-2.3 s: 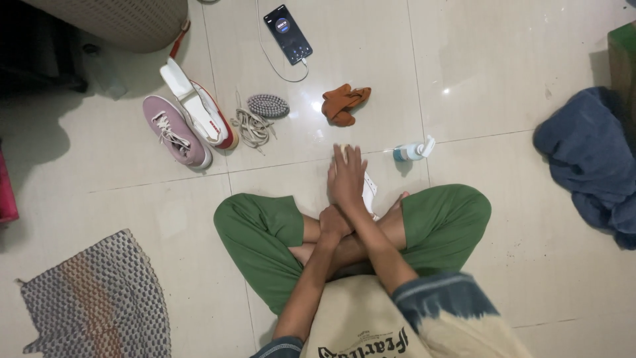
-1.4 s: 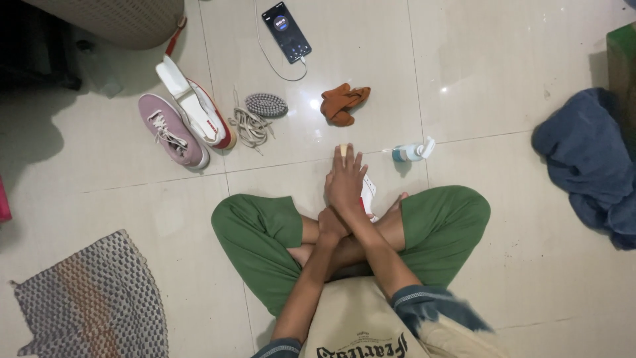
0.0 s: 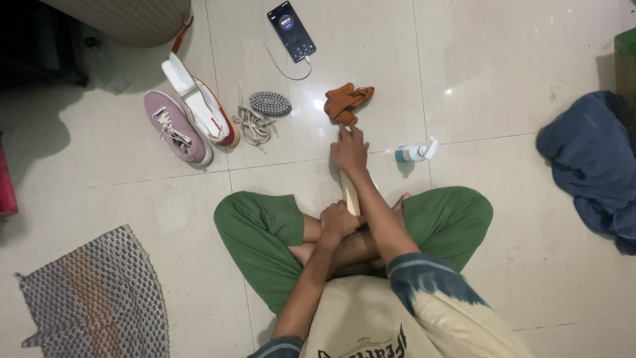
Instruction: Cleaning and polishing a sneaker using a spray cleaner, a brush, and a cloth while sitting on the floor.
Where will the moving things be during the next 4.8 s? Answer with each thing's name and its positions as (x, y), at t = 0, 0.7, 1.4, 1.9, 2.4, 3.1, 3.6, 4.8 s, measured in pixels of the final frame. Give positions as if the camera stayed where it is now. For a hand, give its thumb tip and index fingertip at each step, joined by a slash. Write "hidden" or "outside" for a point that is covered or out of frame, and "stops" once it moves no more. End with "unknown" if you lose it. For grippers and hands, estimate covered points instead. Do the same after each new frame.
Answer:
white and red sneaker: (350, 187) (356, 192) (368, 185) (364, 185) (366, 182) (364, 189) (355, 184) (357, 187)
left hand: (361, 218)/(346, 214) (365, 221)/(346, 214) (359, 218)/(348, 219) (358, 217)/(346, 215) (358, 218)/(346, 214) (357, 216)/(347, 217) (363, 213)/(340, 210) (327, 205)/(321, 209)
right hand: (334, 145)/(341, 126) (329, 164)/(346, 139) (331, 168)/(349, 140) (324, 166)/(342, 141) (333, 153)/(349, 130) (329, 181)/(338, 150) (382, 141)/(377, 136) (344, 121)/(340, 102)

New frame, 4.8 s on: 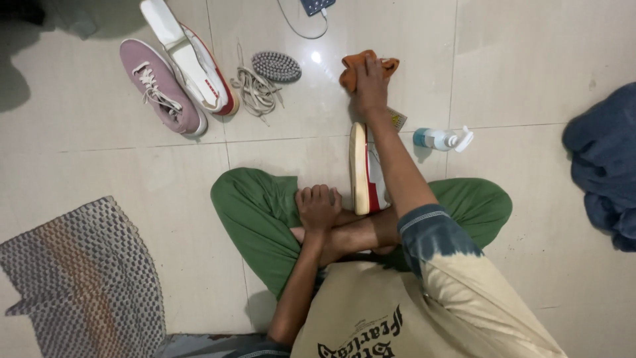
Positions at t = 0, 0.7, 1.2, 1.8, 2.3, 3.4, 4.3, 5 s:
white and red sneaker: (367, 170) (363, 177) (357, 182) (354, 153) (360, 173) (362, 165) stops
orange cloth: (368, 70) (351, 123) (349, 151) (348, 189) (354, 133) (358, 212) (358, 201) (371, 224)
left hand: (332, 187)/(325, 192) (376, 206)/(350, 187) (366, 207)/(352, 192) (365, 204)/(354, 194) (375, 202)/(351, 186) (341, 216)/(331, 204) (345, 211)/(339, 201) (342, 194)/(335, 179)
right hand: (358, 87)/(356, 64) (356, 138)/(351, 123) (352, 168)/(340, 159) (353, 183)/(345, 171) (355, 138)/(350, 126) (368, 222)/(354, 202) (363, 215)/(357, 195) (365, 210)/(373, 201)

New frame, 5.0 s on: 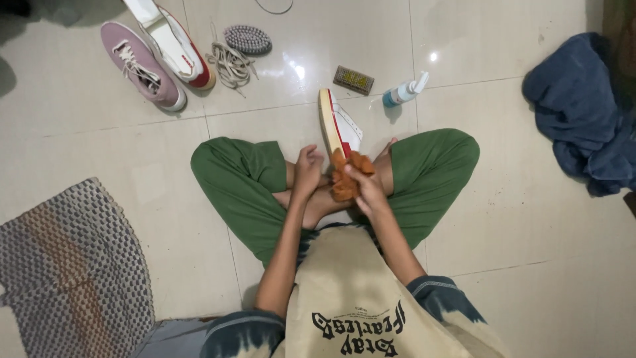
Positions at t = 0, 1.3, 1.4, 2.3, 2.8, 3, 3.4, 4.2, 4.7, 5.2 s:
white and red sneaker: (339, 127) (347, 138) (346, 138) (347, 141) (348, 142) (348, 141) (348, 140) (349, 140) (345, 140) (328, 127)
orange cloth: (349, 172) (373, 170) (373, 165) (345, 153) (345, 156) (340, 158) (331, 167) (335, 162) (367, 153) (410, 109)
left hand: (322, 158)/(315, 147) (343, 168)/(321, 144) (343, 168)/(320, 145) (342, 173)/(321, 147) (341, 173)/(321, 148) (338, 171)/(322, 148) (333, 167)/(322, 148) (333, 167)/(324, 149) (337, 170)/(320, 144) (320, 166)/(298, 137)
right hand: (345, 167)/(352, 160) (363, 167)/(373, 158) (365, 163)/(372, 154) (348, 159)/(346, 153) (347, 161)/(344, 157) (342, 163)/(337, 160) (329, 172)/(323, 166) (338, 166)/(332, 160) (360, 143)/(374, 132) (386, 119)/(430, 85)

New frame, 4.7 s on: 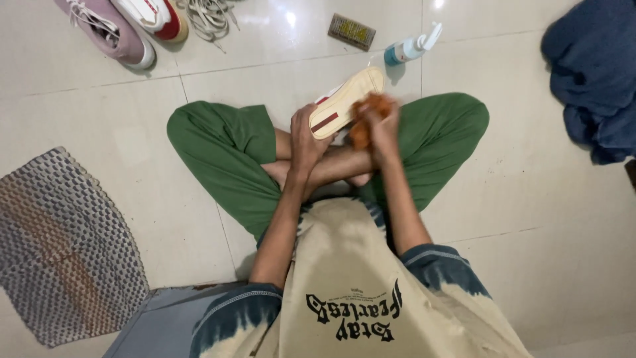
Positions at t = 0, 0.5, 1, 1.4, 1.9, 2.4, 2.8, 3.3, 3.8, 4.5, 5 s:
white and red sneaker: (345, 102) (327, 88) (308, 66) (305, 64) (300, 68) (262, 73) (285, 73) (323, 85) (346, 93) (333, 96) (314, 69)
orange cloth: (369, 117) (419, 66) (404, 70) stops
spray cleaner bottle: (410, 48) (410, 48) (386, 117) (335, 175) (338, 178) (361, 171) (360, 168) (376, 154) (401, 141) (391, 166) (369, 178)
left hand: (335, 136)/(317, 107) (316, 133)/(292, 99) (306, 121)/(265, 94) (306, 117)/(261, 95) (296, 121)/(259, 95) (228, 114)/(271, 103) (271, 124)/(275, 103) (278, 141)/(281, 113) (309, 157)/(293, 122) (290, 142)/(297, 119) (298, 135)/(282, 107)
right hand: (362, 106)/(377, 94) (391, 78)/(446, 37) (402, 104)/(406, 79) (319, 167)/(316, 134) (324, 172)/(320, 139) (356, 157)/(352, 122) (353, 156)/(353, 120) (378, 134)/(385, 95) (390, 130)/(404, 84) (387, 156)/(389, 111) (350, 171)/(350, 134)

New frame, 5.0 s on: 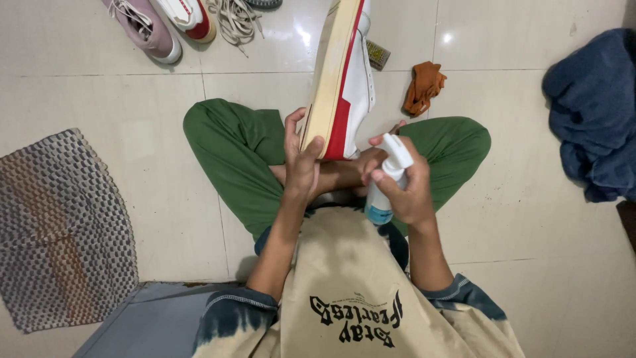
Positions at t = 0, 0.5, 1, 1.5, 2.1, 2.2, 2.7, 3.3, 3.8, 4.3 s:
white and red sneaker: (341, 77) (331, 73) (340, 77) (340, 78) (332, 78) (335, 81) (325, 62) (323, 84) (329, 82) (327, 76)
wooden shoe brush: (376, 55) (376, 55) (376, 55) (376, 55) (376, 55) (376, 55) (376, 55) (368, 37) (367, 81) (344, 85)
spray cleaner bottle: (387, 182) (368, 171) (367, 163) (376, 167) (426, 66) (420, 64) stops
left hand: (320, 136)/(305, 109) (315, 145)/(298, 112) (320, 146)/(304, 114) (308, 140)/(303, 115) (322, 154)/(302, 108) (323, 161)/(306, 111) (327, 135)/(303, 87) (329, 128)/(308, 103) (335, 124)/(316, 107) (336, 131)/(320, 107)
right hand: (370, 174)/(371, 139) (348, 156)/(347, 131) (344, 144)/(344, 122) (359, 153)/(367, 115) (431, 57)/(460, 38) (423, 55)/(450, 37) (383, 99)/(403, 89) (366, 74)/(387, 40) (353, 100)/(374, 78) (332, 106)/(342, 84)

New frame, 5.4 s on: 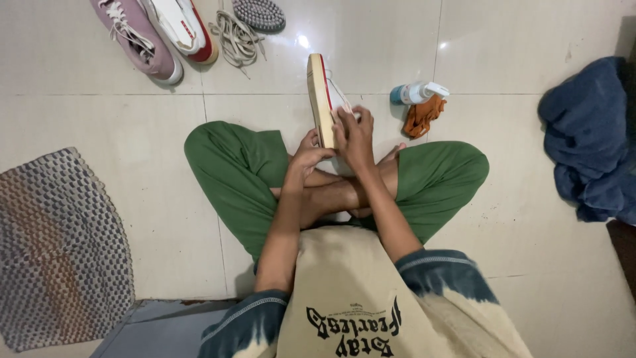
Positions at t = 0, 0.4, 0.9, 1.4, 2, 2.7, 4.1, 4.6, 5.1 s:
white and red sneaker: (326, 100) (324, 97) (327, 99) (328, 101) (329, 102) (328, 101) (339, 111) (331, 109) (329, 114)
wooden shoe brush: (341, 119) (334, 109) (337, 118) (339, 131) (341, 134) (341, 116) (353, 121) (335, 119) (345, 115)
left hand: (336, 154)/(325, 131) (331, 155)/(325, 130) (333, 153)/(326, 130) (336, 154)/(325, 132) (338, 155)/(325, 132) (333, 156)/(327, 132) (314, 132)/(307, 116) (332, 136)/(307, 115) (336, 138)/(305, 114)
right hand: (334, 127)/(338, 110) (325, 119)/(328, 103) (328, 128)/(332, 113) (330, 142)/(335, 127) (334, 144)/(337, 129) (331, 125)/(333, 109) (348, 131)/(350, 110) (327, 126)/(331, 112) (342, 107)/(337, 114)

